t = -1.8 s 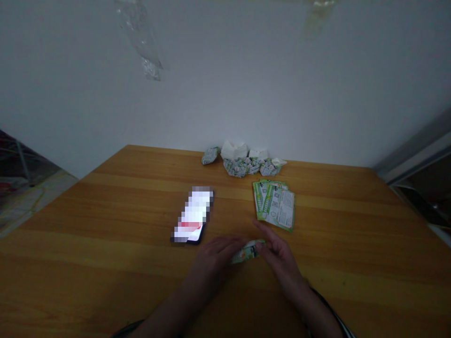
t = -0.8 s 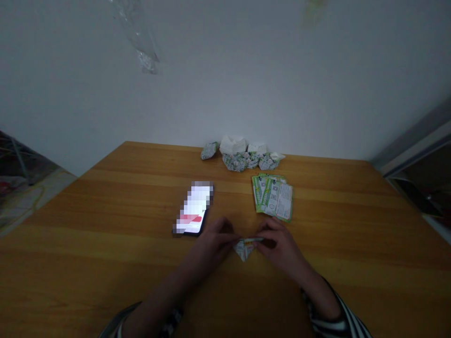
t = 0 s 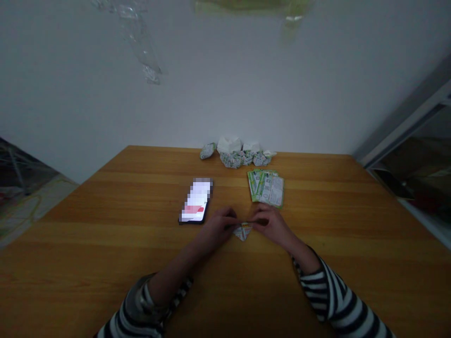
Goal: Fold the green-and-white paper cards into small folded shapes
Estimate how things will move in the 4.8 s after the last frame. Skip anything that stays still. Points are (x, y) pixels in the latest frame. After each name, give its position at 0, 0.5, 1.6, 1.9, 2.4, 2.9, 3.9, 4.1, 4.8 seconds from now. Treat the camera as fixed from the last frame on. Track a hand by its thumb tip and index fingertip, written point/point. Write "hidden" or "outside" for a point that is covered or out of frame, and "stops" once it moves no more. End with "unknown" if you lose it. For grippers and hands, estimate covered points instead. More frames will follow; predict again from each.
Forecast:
folded green-and-white paper card: (242, 230) (242, 235) (239, 238) (239, 239) (245, 236) (246, 232) (245, 215) (247, 218) (248, 218)
left hand: (238, 226)/(245, 226) (243, 229)/(247, 227) (225, 244)/(243, 233) (231, 235)/(236, 234) (237, 233)/(243, 232) unknown
right hand: (251, 223)/(250, 223) (247, 228)/(248, 227) (265, 243)/(245, 232) (260, 243)/(246, 235) (245, 233)/(243, 229) (251, 226)/(247, 228) (249, 221)/(249, 212) (249, 220)/(248, 216) (250, 221)/(251, 218)

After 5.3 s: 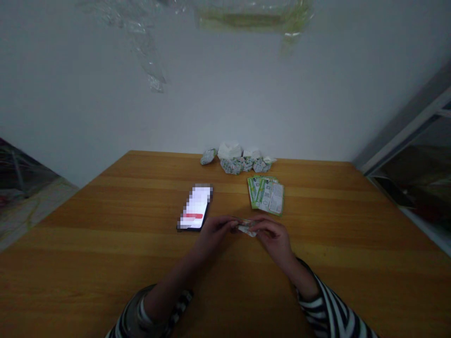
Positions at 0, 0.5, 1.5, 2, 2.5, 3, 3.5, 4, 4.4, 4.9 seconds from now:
left hand: (237, 223)/(242, 224) (237, 225)/(240, 222) (248, 235)/(254, 225) (242, 233)/(243, 225) (236, 231)/(243, 217) (242, 225)/(243, 209) (243, 224)/(248, 215) (242, 223)/(250, 219) (243, 223)/(249, 219) (247, 232)/(250, 220)
right hand: (254, 229)/(251, 232) (251, 226)/(250, 217) (248, 228)/(246, 223) (248, 232)/(243, 215) (249, 236)/(238, 225) (251, 231)/(241, 222) (246, 231)/(251, 215) (246, 229)/(252, 223) (258, 230)/(252, 228) (249, 225)/(253, 219)

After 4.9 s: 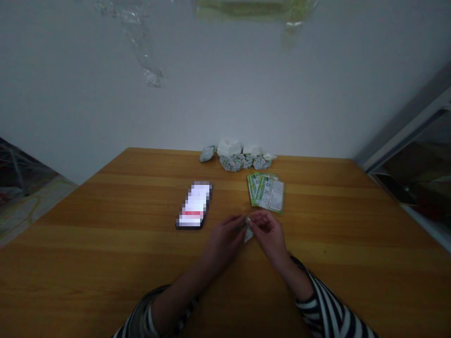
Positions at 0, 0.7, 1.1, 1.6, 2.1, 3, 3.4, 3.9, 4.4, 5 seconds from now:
folded green-and-white paper card: (248, 231) (249, 232) (246, 232) (240, 229) (241, 225) (244, 229) (243, 233) (241, 234) (243, 230) (245, 226)
left hand: (246, 230)/(250, 217) (246, 233)/(254, 219) (245, 226)/(247, 222) (238, 222)/(239, 225) (240, 225)/(242, 218) (242, 223)/(247, 228) (241, 226)/(245, 228) (242, 225)/(243, 228) (238, 224)/(238, 233) (243, 231)/(245, 218)
right hand: (249, 222)/(252, 217) (247, 226)/(250, 212) (247, 225)/(250, 226) (243, 230)/(244, 231) (247, 227)/(246, 230) (249, 225)/(251, 219) (246, 228)/(248, 222) (245, 229)/(248, 222) (247, 227)/(249, 220) (250, 224)/(249, 223)

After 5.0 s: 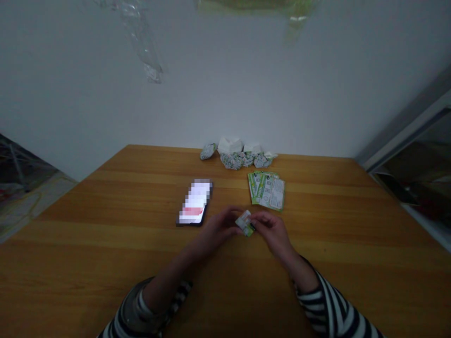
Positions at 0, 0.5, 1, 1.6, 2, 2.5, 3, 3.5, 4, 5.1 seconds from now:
folded green-and-white paper card: (245, 223) (243, 225) (246, 222) (245, 220) (246, 222) (247, 221) (248, 222) (247, 221) (247, 227) (258, 224)
left hand: (243, 229)/(245, 215) (238, 222)/(242, 225) (241, 219)/(243, 219) (242, 216)/(239, 211) (243, 218)/(244, 214) (243, 218)/(245, 214) (246, 221)/(251, 222) (243, 217)/(247, 222) (245, 219)/(247, 227) (245, 221)/(248, 213)
right hand: (250, 222)/(249, 221) (247, 230)/(245, 223) (251, 220)/(250, 222) (250, 219)/(250, 219) (246, 225)/(246, 222) (249, 219)/(250, 211) (248, 221)/(251, 209) (248, 220)/(248, 210) (250, 220)/(253, 214) (250, 225)/(253, 208)

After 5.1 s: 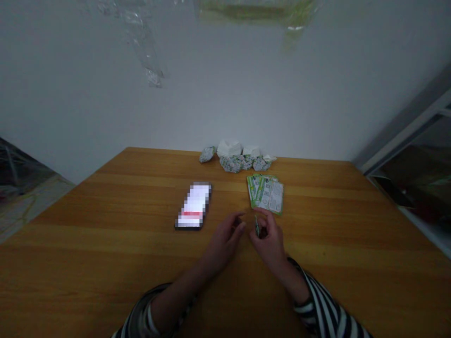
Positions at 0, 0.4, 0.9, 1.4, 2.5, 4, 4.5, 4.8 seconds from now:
folded green-and-white paper card: (257, 227) (239, 225) (243, 227) (245, 221) (244, 221) (245, 223) (244, 229) (245, 238)
left hand: (245, 225)/(247, 216) (233, 219)/(237, 211) (237, 218)/(241, 218) (240, 224)/(244, 220) (242, 221)/(232, 218) (243, 222)/(247, 216) (243, 228)/(244, 230) (244, 229)/(244, 237)
right hand: (250, 229)/(252, 212) (243, 239)/(241, 215) (247, 232)/(244, 226) (252, 225)/(252, 222) (249, 220)/(258, 224) (251, 226)/(243, 221) (241, 236)/(242, 212) (240, 241)/(239, 215)

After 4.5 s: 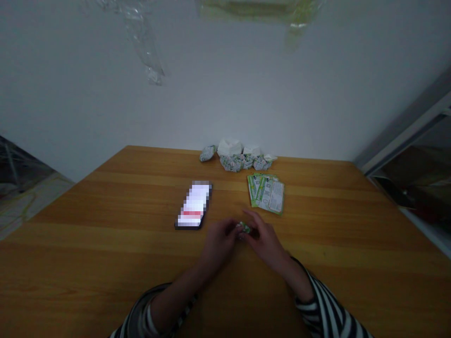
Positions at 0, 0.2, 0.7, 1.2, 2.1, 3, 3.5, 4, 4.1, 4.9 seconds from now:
folded green-and-white paper card: (244, 228) (245, 237) (247, 232) (243, 235) (248, 229) (244, 229) (245, 226) (246, 223) (246, 221) (229, 190)
left hand: (243, 228)/(244, 230) (245, 228)/(244, 237) (244, 229)/(249, 232) (243, 229)/(245, 233) (247, 235)/(250, 226) (243, 230)/(240, 223) (238, 225)/(242, 222) (239, 225)/(241, 223) (238, 223)/(239, 213) (224, 211)/(221, 200)
right hand: (241, 235)/(242, 212) (240, 240)/(240, 215) (241, 239)/(238, 220) (244, 228)/(238, 236) (257, 224)/(248, 222) (244, 233)/(242, 225) (246, 226)/(244, 227) (248, 225)/(244, 221) (250, 223)/(246, 220) (265, 211)/(261, 199)

